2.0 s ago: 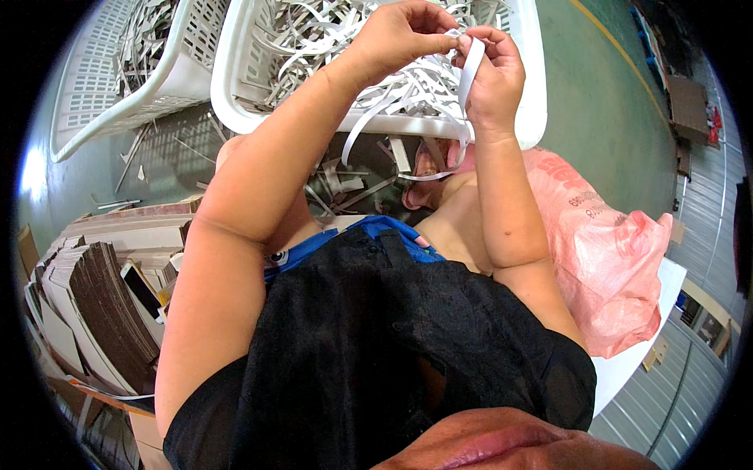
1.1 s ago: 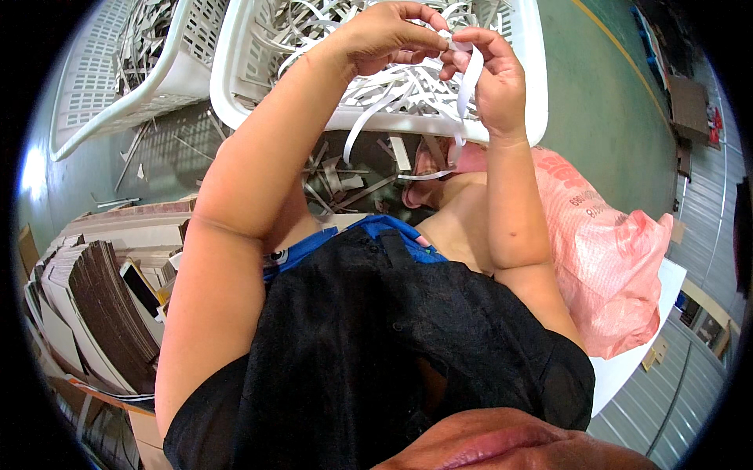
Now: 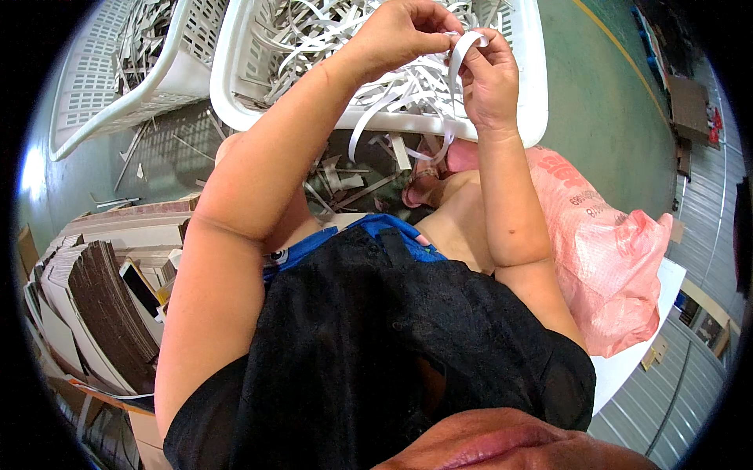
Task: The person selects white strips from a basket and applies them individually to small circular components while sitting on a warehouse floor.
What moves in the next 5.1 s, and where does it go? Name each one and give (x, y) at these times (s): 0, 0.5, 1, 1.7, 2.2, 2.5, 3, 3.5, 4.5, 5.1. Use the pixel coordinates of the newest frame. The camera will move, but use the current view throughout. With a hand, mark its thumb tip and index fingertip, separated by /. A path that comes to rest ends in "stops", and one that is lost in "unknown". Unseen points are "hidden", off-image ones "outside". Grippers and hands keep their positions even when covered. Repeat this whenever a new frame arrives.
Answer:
white strip: (459, 54) (471, 57) (560, 115) hidden hidden hidden hidden hidden hidden hidden
left hand: (455, 40)/(455, 33) (455, 33)/(458, 32) outside (437, 32)/(433, 39) (442, 35)/(444, 36) (442, 30)/(443, 35) (435, 27)/(432, 32) (438, 37)/(434, 35) (437, 30)/(435, 36) (451, 34)/(452, 34)
right hand: (467, 39)/(465, 35) (484, 40)/(482, 37) (588, 100)/(581, 93) (449, 63)/(451, 51) (433, 58)/(439, 43) (439, 54)/(448, 38) (444, 55)/(447, 40) (450, 44)/(456, 36) (443, 51)/(449, 36) (456, 46)/(461, 49)

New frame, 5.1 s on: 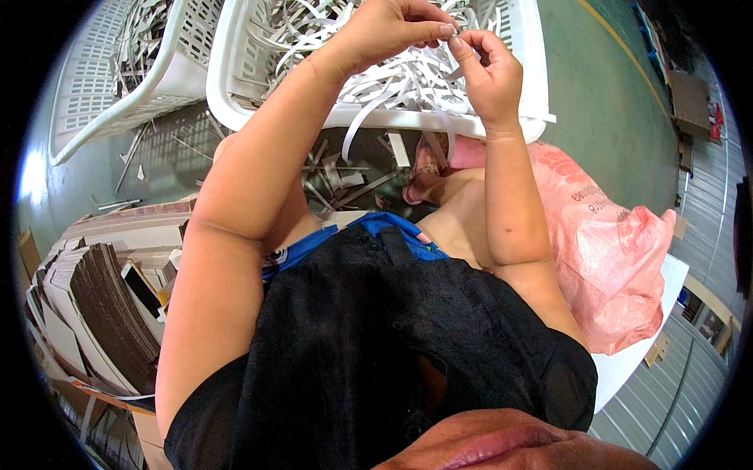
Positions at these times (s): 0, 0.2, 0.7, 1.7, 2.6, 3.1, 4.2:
white strip: (453, 35) (453, 36) (445, 24) (443, 26) (441, 40) (439, 58) (458, 69)
left hand: (447, 29)/(448, 29) (450, 36)/(453, 33) outside (435, 9)/(432, 11) (424, 14)/(421, 17) (425, 16)/(423, 19) (433, 38)/(431, 32)
right hand: (452, 41)/(458, 44) (454, 42)/(451, 49) (446, 52)/(444, 35) (423, 44)/(435, 16) (483, 48)/(499, 18) (440, 47)/(435, 34) (444, 55)/(447, 38)

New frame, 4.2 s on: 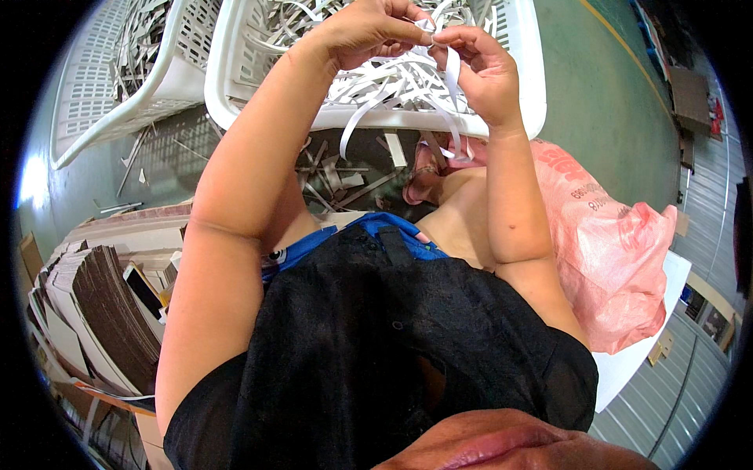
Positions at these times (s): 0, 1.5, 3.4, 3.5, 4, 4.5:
white strip: (452, 68) (467, 66) (429, 45) (421, 54) (440, 58) (450, 50)
left hand: (426, 38)/(424, 32) (445, 38)/(450, 33) (413, 17)/(410, 22) (413, 19)/(410, 23) (422, 25)/(418, 24) (437, 35)/(433, 31)
right hand: (437, 54)/(440, 37) (450, 31)/(455, 52) (447, 47)/(434, 27) (428, 53)/(421, 29) (434, 42)/(432, 32) (445, 36)/(452, 35)

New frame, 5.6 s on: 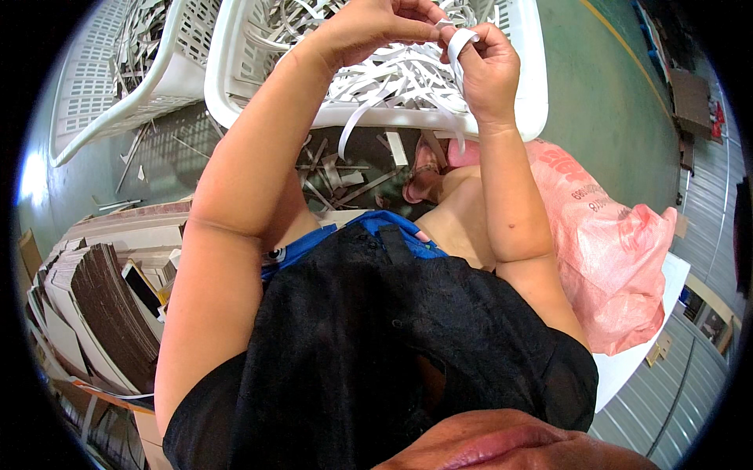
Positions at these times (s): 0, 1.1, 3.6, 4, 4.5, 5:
white strip: (456, 49) (475, 48) hidden hidden hidden hidden
white strip: hidden hidden (386, 69) (397, 72) (402, 73) (417, 77)
left hand: (440, 30)/(442, 26) (411, 9)/(405, 11) (322, 26)/(316, 35) (336, 27)/(332, 33) (363, 32)/(362, 34) (398, 30)/(397, 29)
right hand: (450, 33)/(455, 42) (500, 38)/(503, 30) unknown

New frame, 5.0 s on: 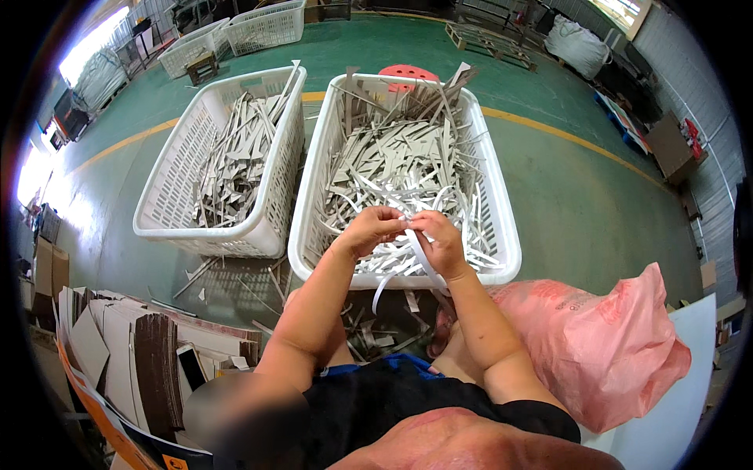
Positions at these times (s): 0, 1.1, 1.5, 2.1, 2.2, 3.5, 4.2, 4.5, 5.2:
white strip: (419, 251) (403, 223) (412, 232) (417, 225) (414, 224) (399, 228) (421, 220) (429, 212) (414, 208)
left hand: (406, 222)/(405, 221) (399, 207)/(400, 204) (401, 213)/(401, 210) (406, 213)/(407, 211) (407, 215)/(407, 212) (402, 208)/(403, 209) (411, 207)/(411, 202) (401, 198)/(400, 199) (402, 200)/(403, 200)
right hand: (414, 231)/(414, 225) (410, 218)/(406, 204) (414, 222)/(410, 214) (416, 213)/(420, 209) (417, 211)/(421, 208) (411, 215)/(416, 202) (421, 203)/(422, 197) (429, 201)/(428, 196) (412, 214)/(411, 199)

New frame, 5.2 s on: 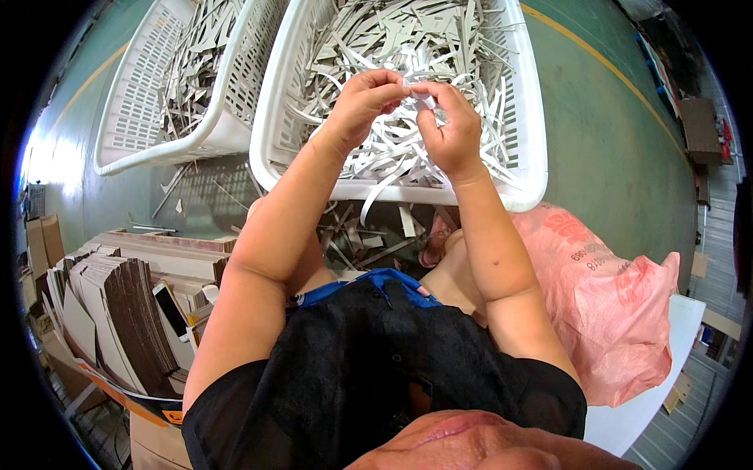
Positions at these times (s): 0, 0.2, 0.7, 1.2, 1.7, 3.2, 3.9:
white strip: (421, 101) (422, 102) (420, 95) (412, 123) (417, 125) (414, 121) (428, 112)
left hand: (404, 88)/(406, 88) (405, 90)/(406, 91) (413, 88)/(415, 85) (414, 87)/(417, 87) (402, 80)/(403, 75) (403, 81)/(403, 76) (419, 93)/(414, 78)
right hand: (418, 109)/(418, 89) (411, 108)/(419, 92) (423, 97)/(429, 91) (423, 96)/(418, 95) (419, 109)/(421, 101) (418, 107)/(408, 97) (430, 88)/(435, 86)

